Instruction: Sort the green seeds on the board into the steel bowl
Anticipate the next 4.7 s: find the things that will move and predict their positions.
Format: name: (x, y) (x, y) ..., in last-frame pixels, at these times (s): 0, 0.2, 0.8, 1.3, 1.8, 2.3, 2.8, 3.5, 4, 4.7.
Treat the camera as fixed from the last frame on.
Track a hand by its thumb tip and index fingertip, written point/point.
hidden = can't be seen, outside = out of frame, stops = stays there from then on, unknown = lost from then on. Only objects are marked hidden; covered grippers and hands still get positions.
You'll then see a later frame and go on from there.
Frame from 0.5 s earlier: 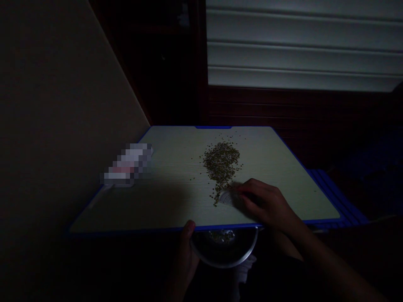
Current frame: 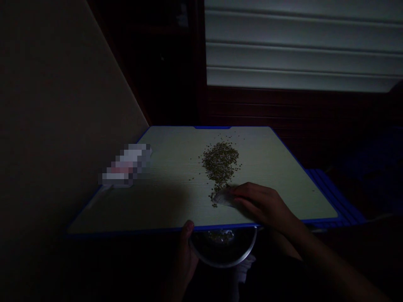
clear plastic protractor: (227, 198) (226, 200) (227, 205) (228, 213) (228, 218) (224, 197) (224, 199) (224, 201) (224, 206) (226, 211)
right hand: (239, 203)/(230, 196) (239, 205)/(230, 199) (241, 206)/(232, 203) (241, 211)/(233, 208) (241, 214)/(233, 212) (241, 202)/(232, 195) (241, 207)/(229, 200) (242, 209)/(228, 204) (244, 210)/(230, 207) (244, 212)/(231, 210)

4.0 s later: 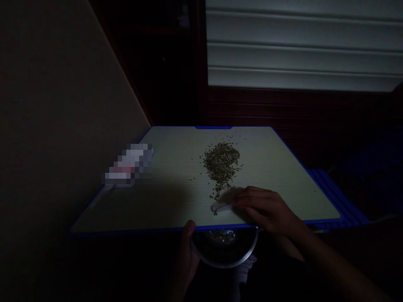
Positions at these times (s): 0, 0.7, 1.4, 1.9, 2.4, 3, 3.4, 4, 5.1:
clear plastic protractor: (225, 206) (227, 211) (227, 219) (228, 206) (233, 190) (227, 195) (228, 201) (234, 202) (232, 205)
right hand: (245, 210)/(231, 208) (245, 212)/(232, 210) (243, 218)/(232, 215) (243, 209)/(233, 203) (245, 196)/(235, 187) (246, 203)/(232, 196) (247, 205)/(234, 199) (249, 200)/(241, 196) (246, 198)/(238, 195)

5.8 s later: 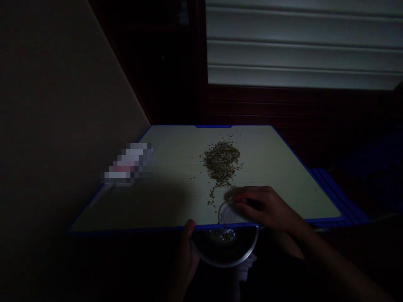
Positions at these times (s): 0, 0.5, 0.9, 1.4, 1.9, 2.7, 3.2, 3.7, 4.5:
clear plastic protractor: (232, 213) (234, 208) (232, 208) (231, 213) (230, 215) (227, 205) (231, 205) (226, 201) (226, 215)
right hand: (239, 208)/(231, 203) (243, 203)/(238, 200) (242, 204)/(236, 202) (240, 207)/(231, 204) (237, 213)/(226, 206) (236, 198)/(237, 199) (238, 204)/(242, 206) (232, 203)/(226, 199) (233, 215)/(230, 216)

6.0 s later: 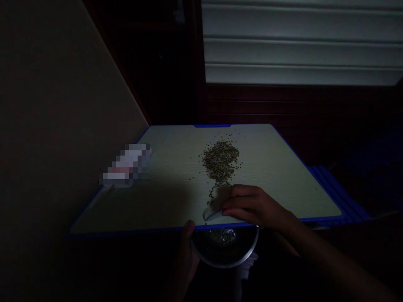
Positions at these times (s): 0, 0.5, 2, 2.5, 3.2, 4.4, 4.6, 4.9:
clear plastic protractor: (217, 215) (216, 220) (225, 190) (221, 183) (217, 190) (213, 201) (223, 201) (224, 197)
small cluster of green seeds: (211, 197) (211, 197) (211, 197) (211, 197) (211, 199) (208, 211) stops
right hand: (227, 216)/(220, 215) (226, 220)/(219, 219) (235, 185)/(230, 180) (237, 185)/(230, 175) (232, 190)/(222, 181) (231, 197)/(216, 191) (238, 192)/(226, 190) (238, 190)/(227, 187)

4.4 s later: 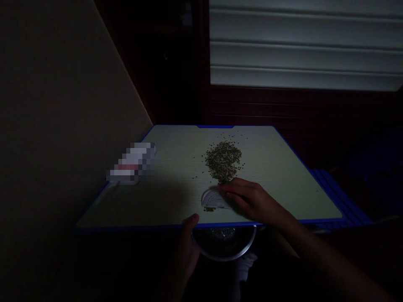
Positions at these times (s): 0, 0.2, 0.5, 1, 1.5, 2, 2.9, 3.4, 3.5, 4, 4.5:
clear plastic protractor: (215, 199) (225, 199) (226, 196) (226, 193) (224, 197) (224, 200) (222, 204) (219, 203) (219, 203) (221, 211) (225, 197)
right hand: (232, 196)/(218, 189) (239, 192)/(228, 189) (239, 189)/(229, 186) (240, 188)/(230, 184) (238, 192)/(227, 188) (239, 193)/(227, 190) (235, 197)/(224, 194) (232, 199)/(220, 191) (232, 199)/(220, 192) (232, 203)/(224, 201) (239, 190)/(231, 188)

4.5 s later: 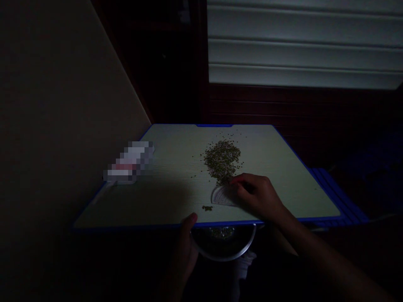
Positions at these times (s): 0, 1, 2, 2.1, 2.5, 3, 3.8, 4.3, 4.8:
clear plastic protractor: (224, 196) (222, 196) (221, 205) (221, 207) (222, 210) (222, 201) (218, 203) (217, 210) (219, 210)
right hand: (237, 189)/(229, 187) (234, 190)/(226, 188) (232, 195)/(224, 194) (232, 196)/(224, 196) (232, 199)/(224, 200) (234, 194)/(225, 192) (229, 195)/(219, 193) (229, 200)/(219, 198) (230, 201)/(221, 200)

